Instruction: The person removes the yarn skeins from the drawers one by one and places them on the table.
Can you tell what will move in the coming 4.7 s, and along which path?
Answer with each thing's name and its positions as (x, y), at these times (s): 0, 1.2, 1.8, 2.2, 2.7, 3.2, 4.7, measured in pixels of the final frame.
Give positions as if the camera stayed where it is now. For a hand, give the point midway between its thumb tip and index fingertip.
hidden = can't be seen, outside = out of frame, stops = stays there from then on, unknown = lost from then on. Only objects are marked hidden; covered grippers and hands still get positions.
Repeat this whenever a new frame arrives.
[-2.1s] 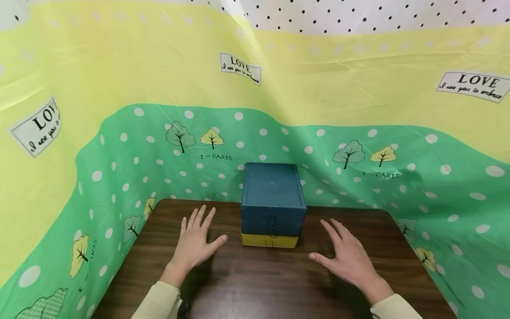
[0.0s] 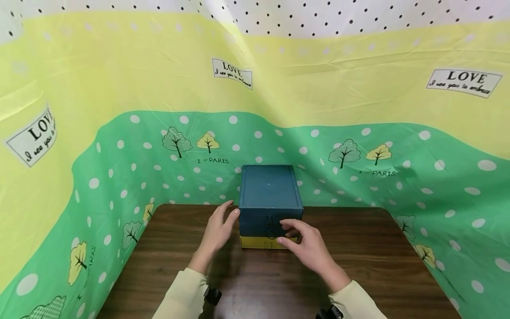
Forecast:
blue plastic drawer: (269, 222) (269, 221) (269, 222) (270, 223) (272, 227) (273, 232) (272, 238)
right hand: (286, 233) (274, 232) (278, 233) (279, 238) (280, 249) (282, 261) (286, 274)

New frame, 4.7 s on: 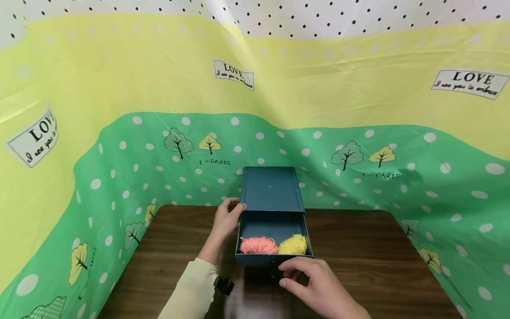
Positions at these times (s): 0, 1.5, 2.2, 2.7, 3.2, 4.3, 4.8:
yellow yarn skein: (292, 245) (292, 245) (287, 244) (286, 244) (288, 239) (305, 220) (320, 221)
right hand: (287, 278) (291, 246) (288, 248) (286, 250) (285, 241) (305, 217) (319, 216)

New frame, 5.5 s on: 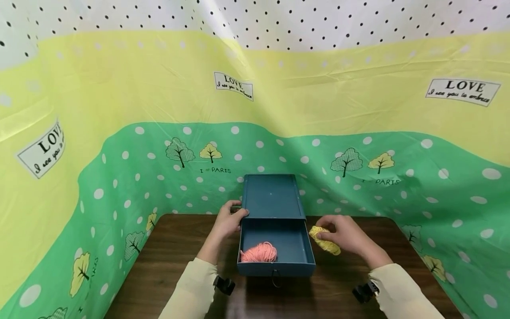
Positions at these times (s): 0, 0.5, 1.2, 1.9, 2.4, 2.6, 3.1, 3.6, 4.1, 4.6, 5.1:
yellow yarn skein: (324, 240) (323, 249) (325, 255) (324, 259) stops
right hand: (324, 233) (324, 243) (327, 252) (328, 248) (328, 240) (326, 236) (323, 230) (314, 224) (295, 231) (280, 242) (274, 248)

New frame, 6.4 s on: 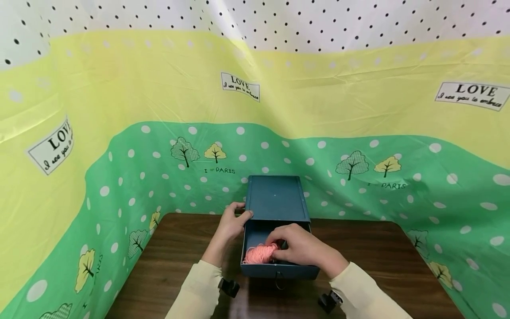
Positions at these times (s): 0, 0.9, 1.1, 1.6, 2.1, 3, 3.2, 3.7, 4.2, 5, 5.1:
pink yarn skein: (261, 254) (270, 243) (275, 240) (292, 232) (311, 225) (333, 226) (337, 229) (343, 238) (349, 250) (352, 258) (352, 258)
right hand: (275, 253) (287, 243) (294, 241) (312, 234) (331, 227) (352, 230) (356, 232) (361, 242) (365, 253) (368, 263) (368, 263)

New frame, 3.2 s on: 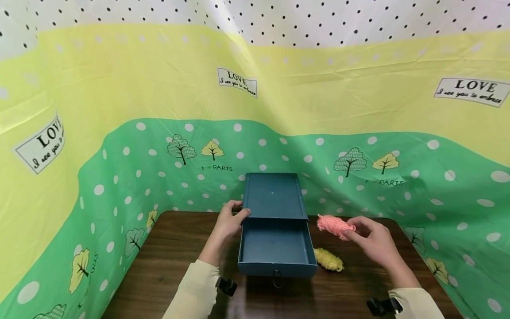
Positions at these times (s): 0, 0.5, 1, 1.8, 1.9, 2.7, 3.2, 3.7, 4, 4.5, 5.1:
pink yarn skein: (335, 227) (341, 237) (348, 249) (351, 256) stops
right hand: (354, 229) (359, 239) (363, 250) (365, 260) (365, 260) (369, 251) (345, 241) (334, 240) (328, 243) (319, 251) (308, 264)

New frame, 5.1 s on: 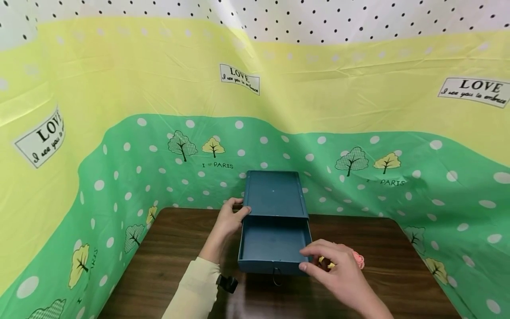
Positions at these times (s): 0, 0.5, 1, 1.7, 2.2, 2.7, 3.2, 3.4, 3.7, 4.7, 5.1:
blue plastic drawer: (276, 246) (276, 246) (276, 246) (277, 244) (277, 239) (277, 233) stops
right hand: (308, 263) (296, 277) (286, 286) (282, 280) (284, 268) (283, 254) (282, 242) (282, 239) (282, 237) (288, 243) (286, 249)

